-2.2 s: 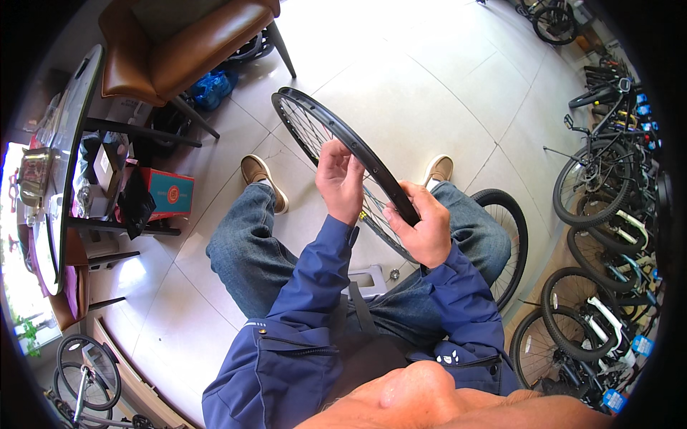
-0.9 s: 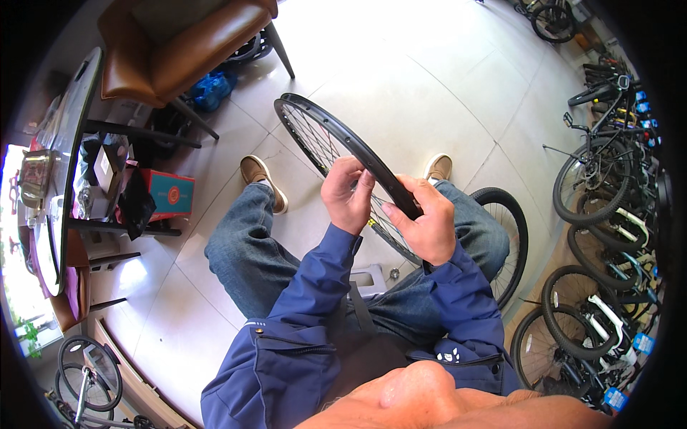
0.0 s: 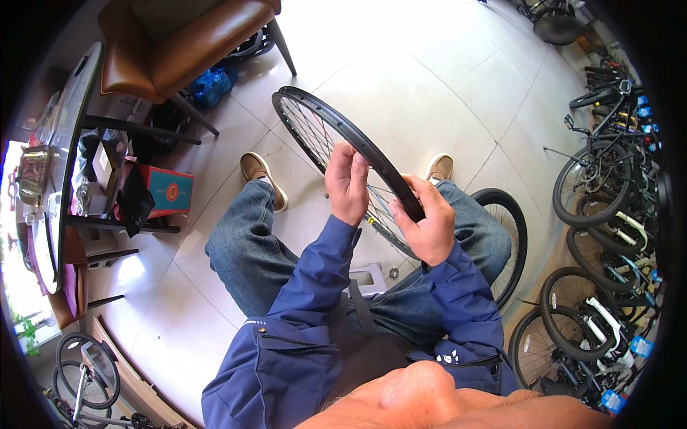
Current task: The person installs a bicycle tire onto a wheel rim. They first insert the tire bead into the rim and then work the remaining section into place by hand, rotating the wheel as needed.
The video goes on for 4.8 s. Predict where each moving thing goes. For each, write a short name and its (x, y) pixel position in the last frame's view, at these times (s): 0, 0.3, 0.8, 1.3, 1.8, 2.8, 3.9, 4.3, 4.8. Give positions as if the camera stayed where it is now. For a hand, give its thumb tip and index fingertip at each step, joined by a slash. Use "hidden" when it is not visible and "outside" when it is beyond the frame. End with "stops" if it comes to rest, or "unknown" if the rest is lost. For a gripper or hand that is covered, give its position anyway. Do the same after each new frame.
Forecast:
left hand: (366, 154)/(366, 152) (362, 153)/(360, 150) (361, 155)/(359, 150) (347, 148)/(350, 141) (340, 139)/(338, 134) (332, 110)/(330, 106) (329, 117)/(329, 112) stops
right hand: (393, 203)/(404, 175) (394, 204)/(404, 176) (392, 205)/(400, 179) (377, 223)/(385, 187) (365, 233)/(376, 190) (360, 248)/(371, 231) (358, 245)/(374, 219) (363, 241)/(377, 214) (408, 202)/(401, 197)

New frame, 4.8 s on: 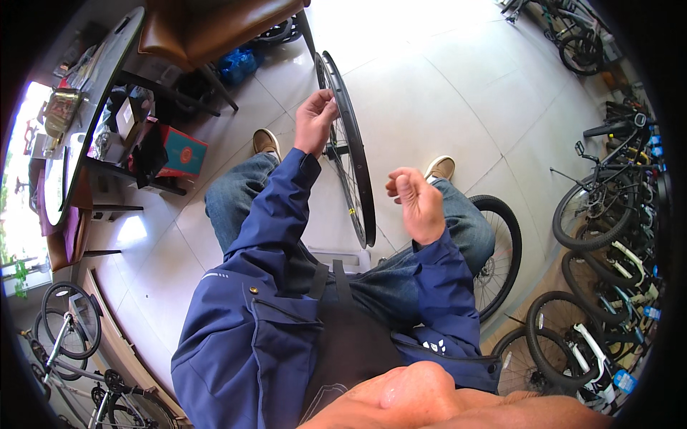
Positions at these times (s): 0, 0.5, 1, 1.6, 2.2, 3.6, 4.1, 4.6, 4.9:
left hand: (334, 99)/(339, 97) (336, 91)/(338, 91) (334, 88)/(336, 87) (341, 102)/(345, 99) (360, 122)/(350, 110) (363, 120)/(359, 113) stops
right hand: (394, 179)/(391, 177) (402, 171)/(396, 172) (382, 177)/(388, 168) (390, 181)/(398, 161) (399, 173)/(407, 155) (392, 180)/(400, 162) stops

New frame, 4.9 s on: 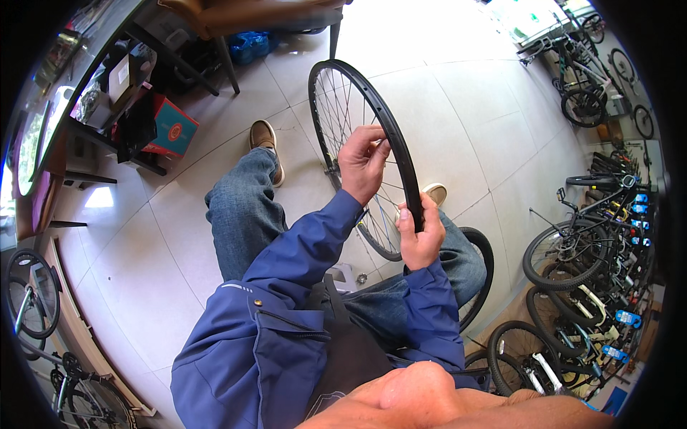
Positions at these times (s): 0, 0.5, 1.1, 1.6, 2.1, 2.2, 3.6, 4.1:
left hand: (389, 142)/(388, 135) (395, 158)/(392, 146) (391, 157)/(391, 151) (372, 142)/(369, 135) (373, 141)/(371, 133) (374, 142)/(373, 133) (384, 167)/(383, 162) (384, 166)/(385, 158)
right hand: (402, 211)/(413, 193) (404, 209)/(414, 193) (393, 211)/(410, 187) (378, 220)/(392, 197) stops

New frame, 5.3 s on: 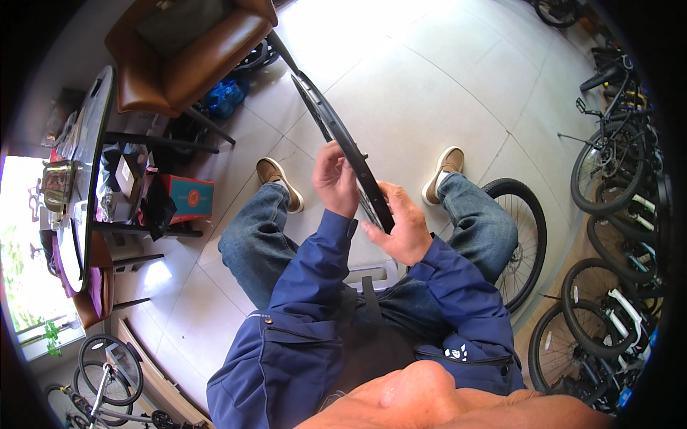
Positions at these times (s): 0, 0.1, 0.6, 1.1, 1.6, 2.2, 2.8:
left hand: (352, 155)/(349, 149) (343, 149)/(342, 143) (337, 130)/(339, 122) (332, 151)/(332, 141) (357, 164)/(354, 153) (359, 156)/(358, 148) (356, 157)/(357, 147)
right hand: (367, 225)/(376, 182) (363, 231)/(376, 181) (360, 235)/(365, 206) (361, 223)/(369, 199) (367, 217)/(371, 199) (370, 217)/(373, 194) (371, 215)/(374, 193)

